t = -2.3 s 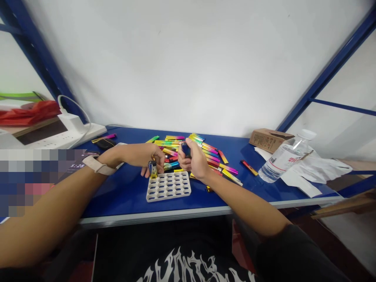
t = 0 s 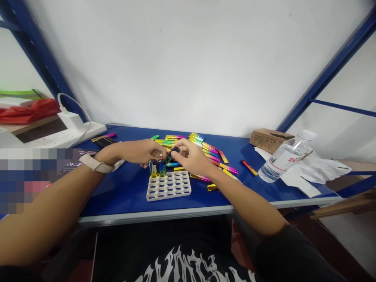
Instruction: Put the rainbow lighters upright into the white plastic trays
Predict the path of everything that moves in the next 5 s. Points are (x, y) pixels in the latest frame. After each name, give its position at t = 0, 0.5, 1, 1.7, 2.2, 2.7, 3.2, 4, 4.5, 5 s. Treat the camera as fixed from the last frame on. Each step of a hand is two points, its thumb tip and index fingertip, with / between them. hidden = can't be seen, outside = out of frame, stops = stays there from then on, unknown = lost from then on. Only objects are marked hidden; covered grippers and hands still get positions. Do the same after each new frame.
blue-gold lighter: (172, 152) (172, 149) (176, 147) (184, 150) (175, 157) (169, 166) stops
blue-gold lighter: hidden hidden hidden hidden hidden hidden hidden (175, 141) (181, 144) (185, 144)
left hand: (155, 162)/(156, 163) (169, 159)/(164, 163) (167, 157)/(165, 162) (165, 157)/(160, 161) (150, 158)/(157, 160) (146, 159)/(152, 161) (147, 163)/(154, 163) (169, 146)/(165, 148) (172, 155)/(167, 157) (175, 156)/(171, 161)
right hand: (170, 154)/(173, 151) (165, 152)/(176, 152) (174, 135)/(174, 154) (179, 135)/(183, 155) (171, 146)/(173, 155) (165, 154)/(166, 158) (170, 150)/(176, 159) (175, 143)/(178, 146) (174, 142)/(176, 149) unknown

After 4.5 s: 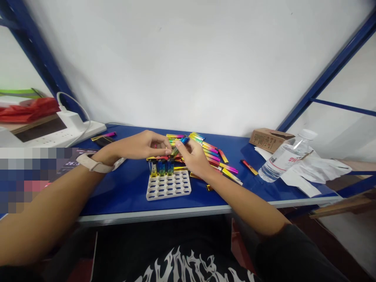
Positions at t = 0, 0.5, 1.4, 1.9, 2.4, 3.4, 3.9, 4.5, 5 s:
blue-gold lighter: (181, 143) (185, 144) (192, 145) (190, 146) (179, 150) (177, 166) stops
red-gold lighter: hidden hidden hidden hidden hidden (163, 153) (167, 154) (173, 146) (174, 145)
left hand: (172, 154)/(167, 156) (175, 156)/(171, 161) (173, 149)/(173, 155) (163, 152)/(153, 158) (162, 156)/(155, 155) (144, 160)/(151, 159) (160, 158)/(154, 157) (171, 153)/(168, 151) (171, 155)/(172, 154)

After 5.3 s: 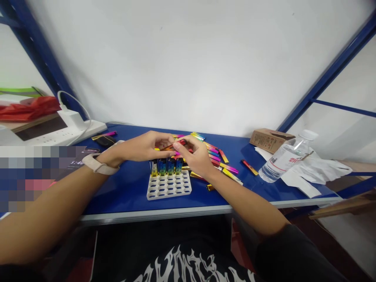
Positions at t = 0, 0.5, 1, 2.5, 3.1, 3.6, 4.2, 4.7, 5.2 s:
white plastic tray: (169, 184) (169, 184) (162, 182) (155, 175) (156, 178) (156, 178) (156, 177) (153, 170) hidden
blue-gold lighter: (162, 167) (162, 167) hidden (152, 161) (152, 163) (152, 163) (152, 160) (146, 154) hidden
blue-gold lighter: (170, 166) (170, 166) (164, 164) (159, 159) (160, 161) (160, 161) (160, 160) (153, 153) hidden
blue-gold lighter: (179, 165) (179, 165) (172, 164) (166, 159) (166, 160) (167, 160) (166, 159) (159, 153) hidden
red-gold lighter: (171, 146) (195, 135) hidden (190, 142) (174, 159) (174, 160) (174, 159) (166, 151) hidden
pink-gold lighter: hidden hidden hidden hidden hidden hidden (189, 155) (191, 156) (187, 143)
left hand: (176, 156)/(177, 153) (172, 171)/(187, 158) (167, 166)/(179, 162) (163, 160)/(175, 155) (163, 163)/(171, 163) (163, 162)/(172, 161) (158, 168)/(166, 159) (149, 163)/(151, 155) unknown
right hand: (173, 142)/(176, 147) (189, 128)/(189, 136) unknown

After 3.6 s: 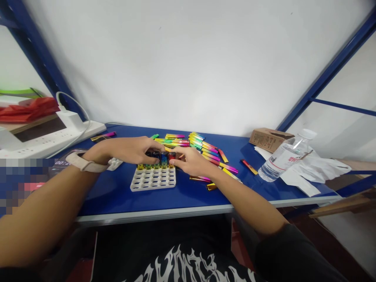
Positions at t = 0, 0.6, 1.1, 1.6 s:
white plastic tray: (153, 178) (153, 177) (150, 170) hidden
blue-gold lighter: (149, 163) (149, 160) (143, 154) hidden
blue-gold lighter: (157, 161) (157, 160) (150, 153) hidden
blue-gold lighter: (164, 160) (164, 159) (157, 152) hidden
red-gold lighter: (172, 160) (172, 159) (164, 151) hidden
pink-gold lighter: hidden (187, 154) (190, 156) (185, 143)
left hand: (160, 161)/(170, 161) (156, 168)/(164, 159) (147, 163)/(149, 155) unknown
right hand: (169, 160)/(171, 162) (191, 160)/(187, 162) (198, 162)/(193, 161) (182, 145)/(179, 144)

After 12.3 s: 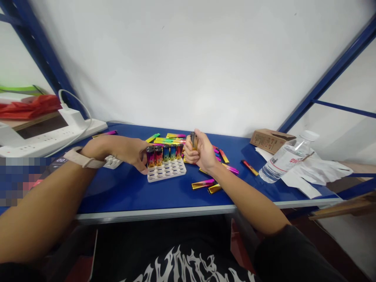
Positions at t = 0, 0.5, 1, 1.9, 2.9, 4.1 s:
dark gold lighter: (194, 142) (194, 143) (188, 145) (167, 155) stops
right hand: (191, 125)/(192, 148) (190, 131)/(193, 149) (186, 131)/(185, 149) (165, 158)/(165, 154) (167, 157)/(164, 148) (188, 164)/(192, 161)

